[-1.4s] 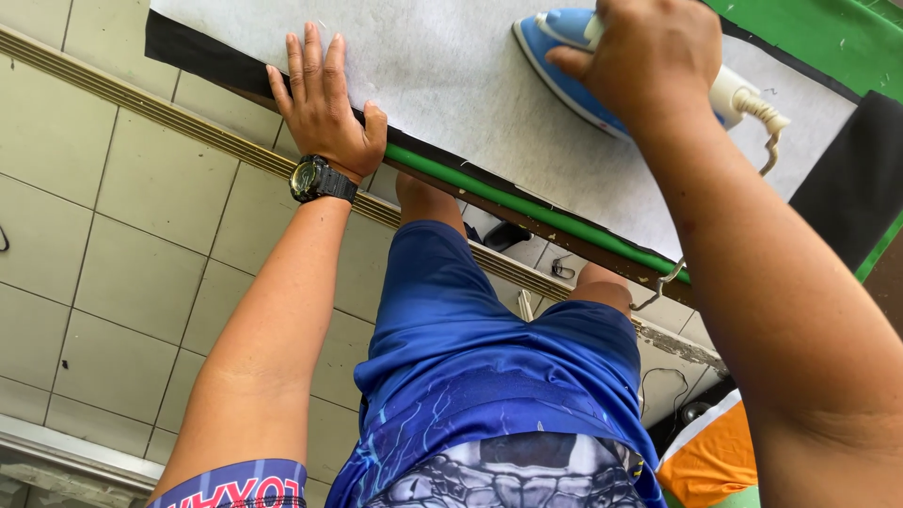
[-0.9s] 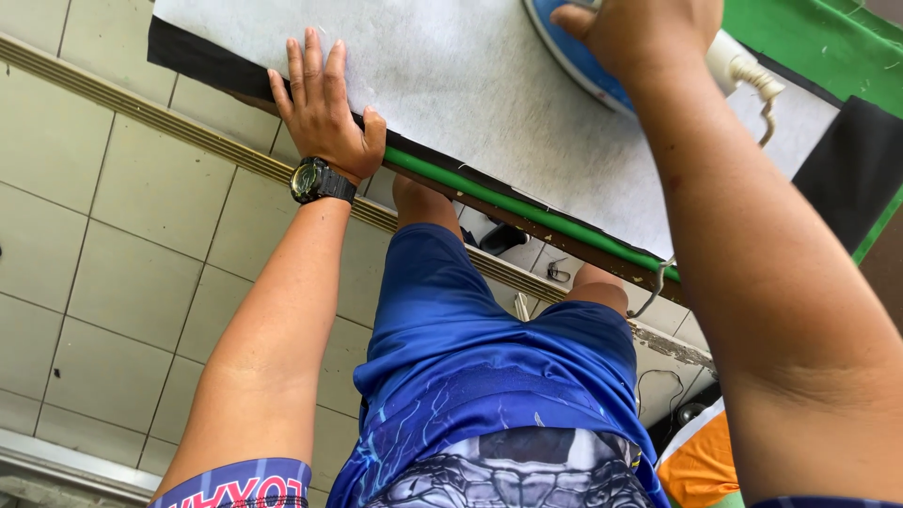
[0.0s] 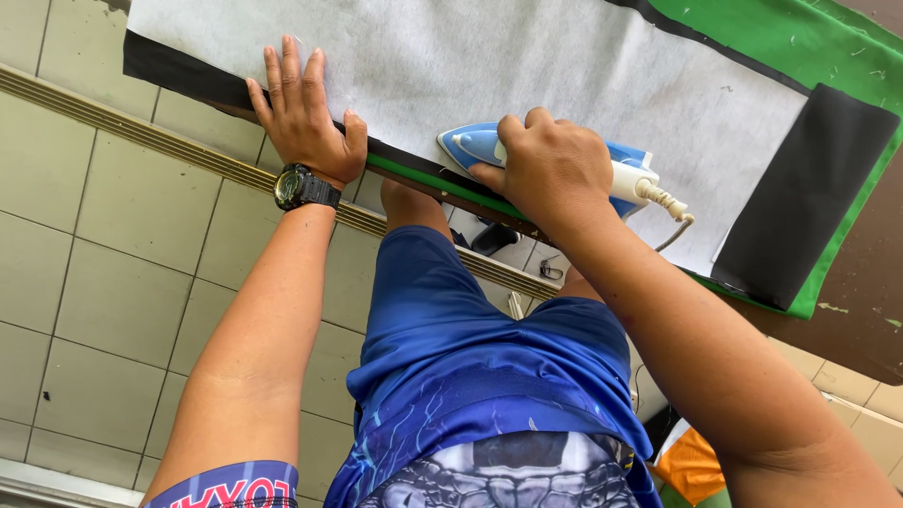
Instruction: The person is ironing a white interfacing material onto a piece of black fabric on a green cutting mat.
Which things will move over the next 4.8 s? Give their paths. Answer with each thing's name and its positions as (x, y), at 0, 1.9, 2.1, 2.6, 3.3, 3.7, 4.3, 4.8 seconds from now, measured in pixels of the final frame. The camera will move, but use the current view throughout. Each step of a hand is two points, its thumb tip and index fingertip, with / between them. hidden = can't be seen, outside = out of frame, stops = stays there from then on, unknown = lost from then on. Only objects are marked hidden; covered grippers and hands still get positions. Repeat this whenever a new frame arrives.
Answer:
blue and white clothes iron: (547, 165) (662, 54) (663, 111) (684, 154) (710, 74) (693, 174) (676, 231) (698, 170)
left hand: (352, 113)/(319, 51) (583, 229)/(583, 162) (581, 223)/(579, 162) (581, 221)/(576, 161) (577, 221)/(575, 166) (572, 212)/(567, 159) (491, 166)/(466, 103) (512, 168)/(481, 104)
right hand: (472, 167)/(521, 142) (595, 30)/(647, 28) (594, 90)/(654, 76) (615, 127)/(675, 118) (648, 34)/(714, 29) (627, 150)/(679, 151) (614, 217)/(662, 202) (635, 140)/(691, 137)

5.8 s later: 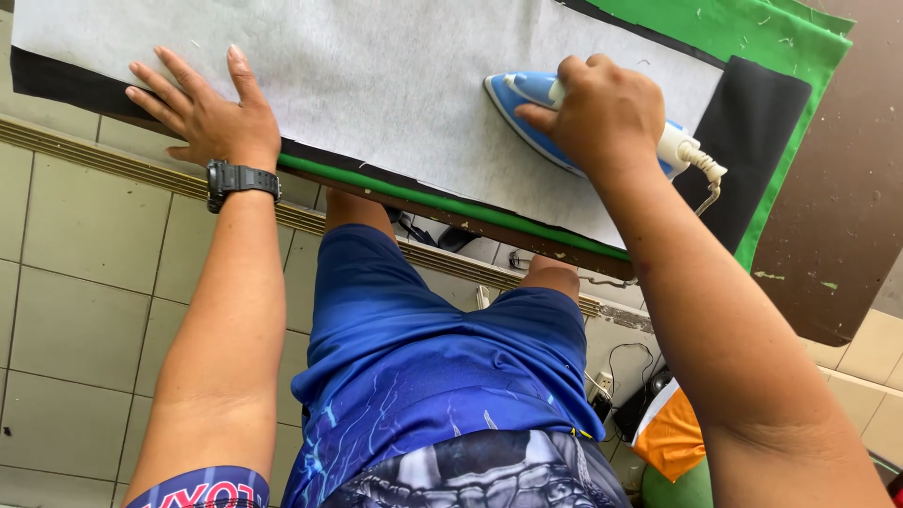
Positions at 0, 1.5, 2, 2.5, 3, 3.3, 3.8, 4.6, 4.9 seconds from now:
blue and white clothes iron: (586, 127) (650, 84) (659, 70) (629, 190) (626, 187) (643, 130) (668, 66) (586, 49) (586, 20)
right hand: (519, 109)/(575, 91) (588, 56)/(650, 43) (601, 34)/(663, 27) (572, 180)/(627, 170) (568, 178)/(624, 169) (584, 108)/(644, 100) (607, 28)/(669, 20) (523, 23)/(582, 0) outside

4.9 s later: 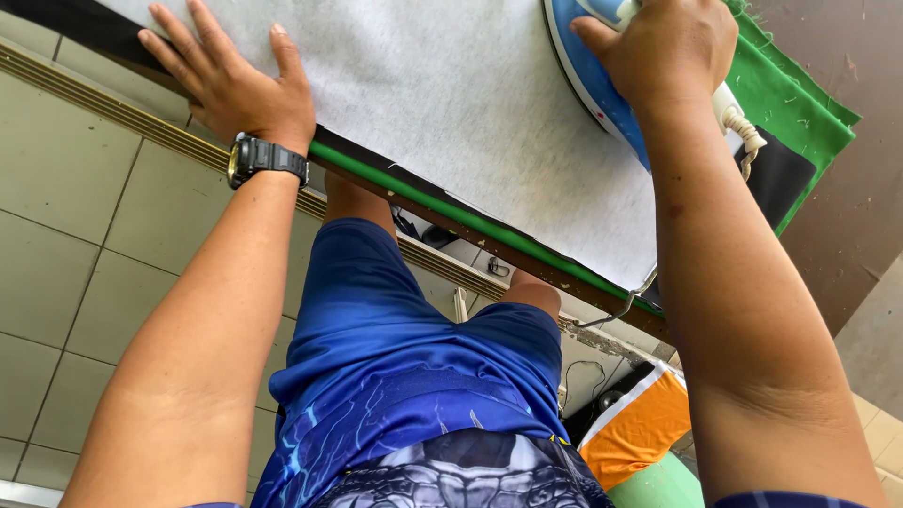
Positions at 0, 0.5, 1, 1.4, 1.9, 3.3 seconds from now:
blue and white clothes iron: (635, 68) (563, 142) (526, 187) (517, 193) (486, 180) (523, 66)
left hand: (270, 29)/outside (277, 26)/(197, 7) (281, 26)/(203, 10) (286, 25)/(193, 8) (288, 28)/(199, 8) (285, 32)/outside
right hand: (579, 22)/(643, 24) (501, 116)/(561, 102) (463, 177)/(520, 167) (452, 188)/(509, 176) (418, 173)/(474, 165) (459, 42)/(517, 22)

